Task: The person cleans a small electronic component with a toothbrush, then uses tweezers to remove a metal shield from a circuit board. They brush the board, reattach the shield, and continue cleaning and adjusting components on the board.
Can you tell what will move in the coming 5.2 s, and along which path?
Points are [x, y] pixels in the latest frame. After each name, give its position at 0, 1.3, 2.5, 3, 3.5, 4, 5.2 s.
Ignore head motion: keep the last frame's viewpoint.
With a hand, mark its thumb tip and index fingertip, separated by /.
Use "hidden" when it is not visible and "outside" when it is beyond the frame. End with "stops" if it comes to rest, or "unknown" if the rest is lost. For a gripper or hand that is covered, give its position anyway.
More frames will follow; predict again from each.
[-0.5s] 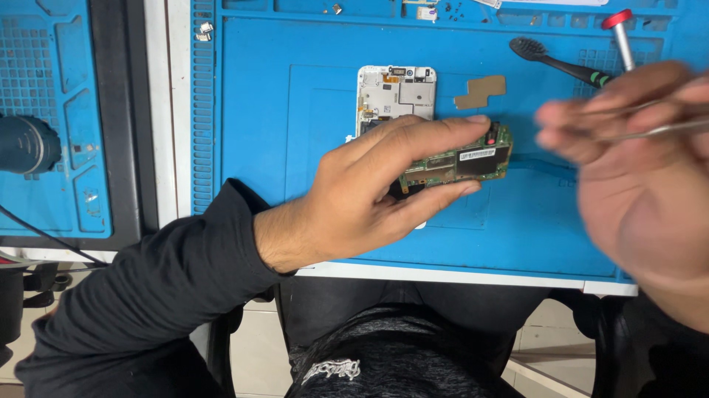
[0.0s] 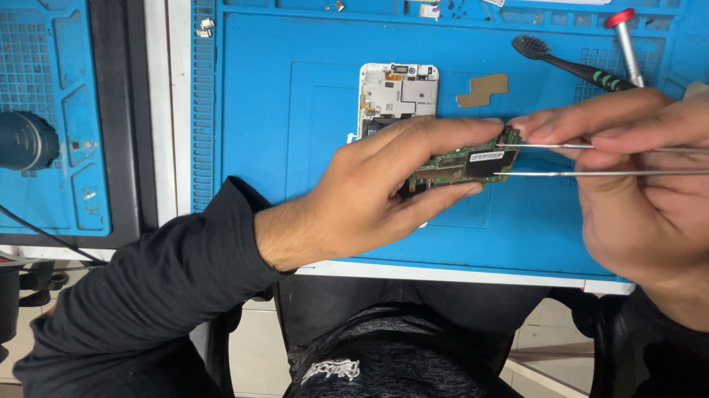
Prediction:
green circuit board: [463, 164] [469, 152] [468, 151] [469, 148] [469, 152] [467, 150] [470, 137]
metal tweezers: [620, 160] [626, 116] [613, 146] [615, 149] [619, 129] [619, 130] [550, 85]
metal shield with barcode label: [490, 163] [492, 153] [493, 151] [494, 149] [494, 153] [491, 151] [494, 134]
left hand: [475, 196]/[491, 128] [475, 183]/[487, 125] [475, 181]/[488, 121] [478, 184]/[484, 123] [476, 185]/[485, 124] [476, 183]/[486, 122] [488, 180]/[469, 93]
right hand: [589, 156]/[589, 125] [589, 121]/[592, 110] [589, 138]/[582, 120] [587, 144]/[592, 122] [586, 131]/[589, 116] [578, 132]/[595, 111] [525, 137]/[514, 126]

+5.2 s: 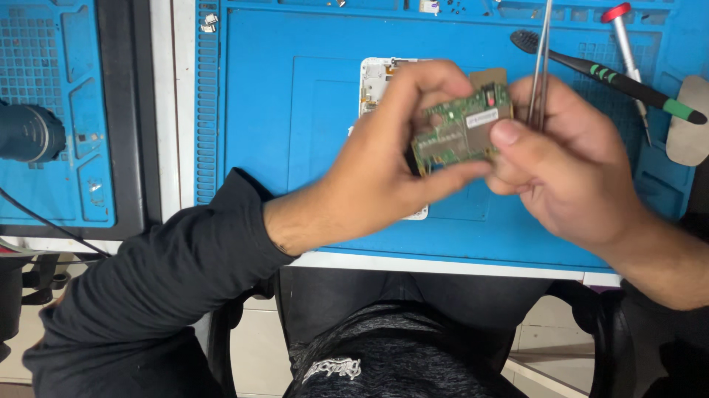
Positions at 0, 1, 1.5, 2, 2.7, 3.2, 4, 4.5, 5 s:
green circuit board: [462, 129] [482, 135] [485, 134] [482, 132] [478, 132] [476, 130] [480, 130] [475, 130] [471, 119]
metal tweezers: [539, 77] [614, 134] [584, 184] [577, 185] [578, 241] [586, 190] [596, 179] [580, 248] [638, 88]
metal shield with barcode label: [485, 126] [491, 116] [495, 117] [490, 115] [486, 115] [484, 112] [487, 113] [483, 111] hidden
left hand: [480, 172]/[460, 85] [475, 201]/[483, 83] [475, 208]/[481, 74] [472, 202]/[481, 72] [470, 194]/[479, 86] [472, 193]/[475, 85] [471, 196]/[483, 72] [466, 190]/[473, 83] [464, 182]/[480, 70]
right hand: [516, 128]/[505, 118] [629, 146]/[624, 123] [541, 190]/[574, 160] [525, 178]/[555, 162] [505, 193]/[516, 192] [526, 185]/[549, 172] [554, 178]/[551, 162] [542, 224]/[544, 181] [649, 136]/[619, 112]

